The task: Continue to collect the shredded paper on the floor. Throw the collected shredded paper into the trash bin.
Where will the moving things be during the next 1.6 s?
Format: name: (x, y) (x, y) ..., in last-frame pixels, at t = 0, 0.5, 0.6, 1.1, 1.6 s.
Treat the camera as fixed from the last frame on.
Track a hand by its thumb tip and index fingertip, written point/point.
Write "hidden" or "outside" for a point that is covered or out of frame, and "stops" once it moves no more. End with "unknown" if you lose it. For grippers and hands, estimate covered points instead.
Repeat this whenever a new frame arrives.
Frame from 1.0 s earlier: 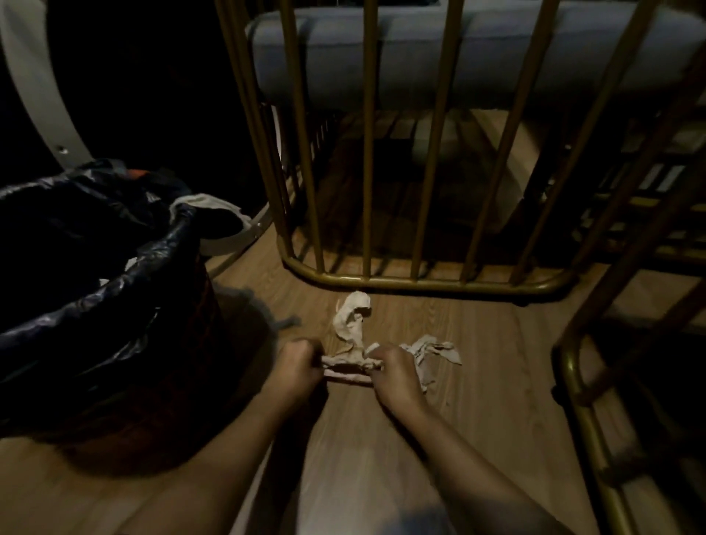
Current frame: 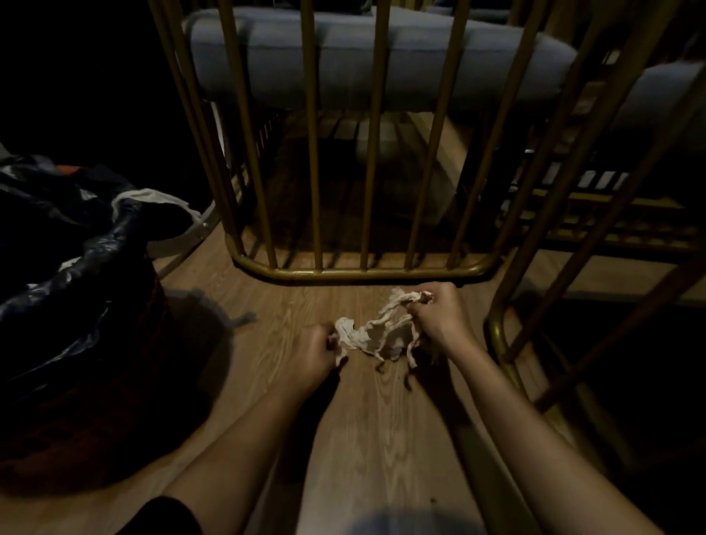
bunch of shredded white paper: (378, 329) (386, 338) (378, 353) (287, 257) outside
left hand: (341, 348)/(340, 346) (358, 356)/(362, 363) (350, 362)/(353, 371) (255, 259)/(254, 262) outside
right hand: (408, 300)/(403, 296) (407, 355)/(398, 337) (405, 371)/(386, 354) (314, 279)/(307, 287) (43, 194)/(48, 193)

